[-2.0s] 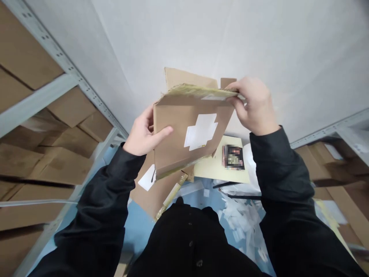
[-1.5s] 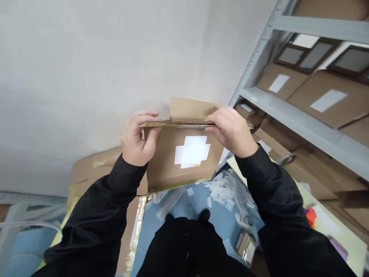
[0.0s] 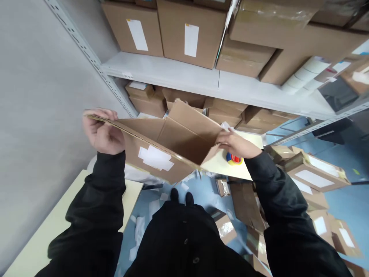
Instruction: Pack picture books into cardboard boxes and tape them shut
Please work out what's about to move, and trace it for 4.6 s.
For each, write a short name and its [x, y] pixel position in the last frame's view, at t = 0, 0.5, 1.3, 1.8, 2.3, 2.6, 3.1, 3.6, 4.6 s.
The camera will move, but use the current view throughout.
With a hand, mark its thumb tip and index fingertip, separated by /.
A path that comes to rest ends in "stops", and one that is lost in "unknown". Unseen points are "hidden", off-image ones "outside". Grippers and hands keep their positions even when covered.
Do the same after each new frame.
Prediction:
brown cardboard box with white labels: [170, 142] [186, 131] [219, 129] [216, 130] [211, 128] [210, 129] [208, 128] [209, 129] [206, 142]
left hand: [111, 121]/[103, 124] [147, 133]/[146, 131] [194, 135]/[192, 133] [184, 135]/[183, 130] [185, 138]/[184, 135] [183, 147]/[182, 146] [185, 143]/[184, 142] [186, 142]/[185, 141] [187, 149]/[184, 152]
right hand: [221, 145]/[215, 147] [231, 133]/[232, 132] [254, 134]/[254, 136] [251, 138]/[250, 139] [250, 138]/[248, 135] [250, 135]/[245, 130] [244, 153]/[233, 144] [237, 149]/[230, 145] [233, 156]/[229, 160]

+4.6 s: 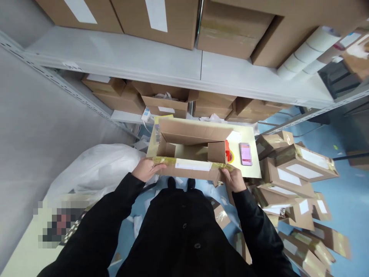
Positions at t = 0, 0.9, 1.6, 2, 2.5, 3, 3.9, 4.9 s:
brown cardboard box with white labels: [190, 151] [188, 159] [193, 156] [193, 156] [193, 154] [192, 157] [189, 161] [186, 159]
blue and orange tape dispenser: [228, 152] [228, 152] [228, 152] [228, 152] [228, 152] [233, 144] [167, 140] [173, 146]
left hand: [167, 165]/[165, 165] [168, 162]/[151, 148] [170, 154]/[167, 145] [170, 152]/[167, 142] [183, 159]/[179, 144] unknown
right hand: [222, 166]/[219, 168] [211, 157]/[222, 140] [218, 157]/[219, 155] [219, 157]/[219, 155] [218, 155]/[219, 151] [222, 156]/[225, 154] [205, 136]/[213, 144] [212, 142]/[221, 149]

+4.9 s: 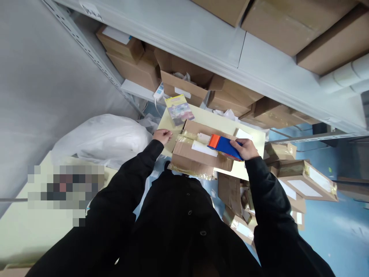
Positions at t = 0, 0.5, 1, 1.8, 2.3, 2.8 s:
brown cardboard box with white labels: [199, 152] [200, 151] [213, 153] [215, 147] [215, 146] [211, 145]
blue and orange tape dispenser: [225, 146] [225, 149] [257, 154] [274, 160] [283, 165] [272, 160]
left hand: [171, 132]/[172, 136] [178, 135]/[168, 125] [197, 164]/[196, 134] [234, 175]/[237, 149] [230, 174]/[235, 150] [230, 172]/[232, 159]
right hand: [231, 142]/[238, 151] [228, 143]/[234, 152] [232, 143]/[237, 152] [253, 156]/[254, 162] [264, 162]/[265, 168] [241, 153]/[245, 155]

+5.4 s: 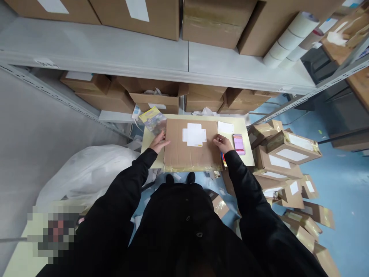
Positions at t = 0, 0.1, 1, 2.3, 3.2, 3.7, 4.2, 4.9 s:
brown cardboard box with white labels: [191, 144] [191, 144] [193, 153] [192, 143] [195, 138] [195, 137] [197, 138] [197, 154]
plastic-wrapped picture book with yellow edge: [153, 120] [153, 120] [153, 120] [153, 120] [153, 120] [156, 120] [159, 120] [173, 121]
left hand: [170, 140]/[163, 129] [169, 148]/[160, 133] [172, 126]/[163, 130] [175, 161]/[165, 143] [158, 150]/[157, 142] [162, 130]/[148, 128] unknown

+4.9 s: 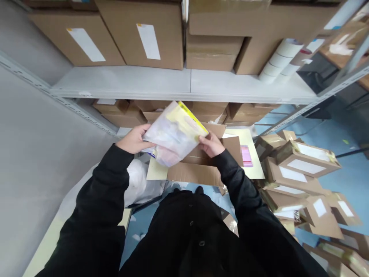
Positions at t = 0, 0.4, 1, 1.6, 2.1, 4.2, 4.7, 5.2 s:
brown cardboard box with white labels: [202, 159] [202, 159] [202, 159] [193, 151] [196, 152] [189, 158] [185, 164] [185, 164]
blue and orange tape dispenser: [229, 166] [229, 166] [229, 166] [229, 166] [229, 166] [201, 144] [189, 149] [191, 150]
plastic-wrapped picture book with yellow edge: [175, 133] [201, 137] [195, 148] [189, 151] [189, 151] hidden hidden hidden
left hand: [159, 145]/[158, 132] [184, 140]/[180, 128] [187, 152]/[185, 144] [167, 150]/[161, 144] [167, 170]/[173, 157] [182, 176]/[182, 153] [173, 145]/[177, 147] unknown
right hand: [195, 141]/[194, 129] [217, 142]/[218, 137] [210, 154]/[210, 150] [227, 157]/[231, 147] [226, 174]/[219, 159] [214, 138]/[218, 146] [198, 139]/[205, 147] [199, 141]/[207, 149]

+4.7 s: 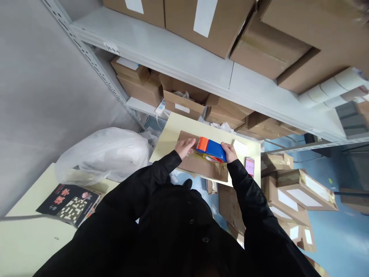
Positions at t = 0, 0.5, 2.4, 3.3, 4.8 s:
brown cardboard box with white labels: [201, 162] [201, 162] [200, 156] stops
blue and orange tape dispenser: [212, 149] [213, 151] hidden [250, 170] [235, 170]

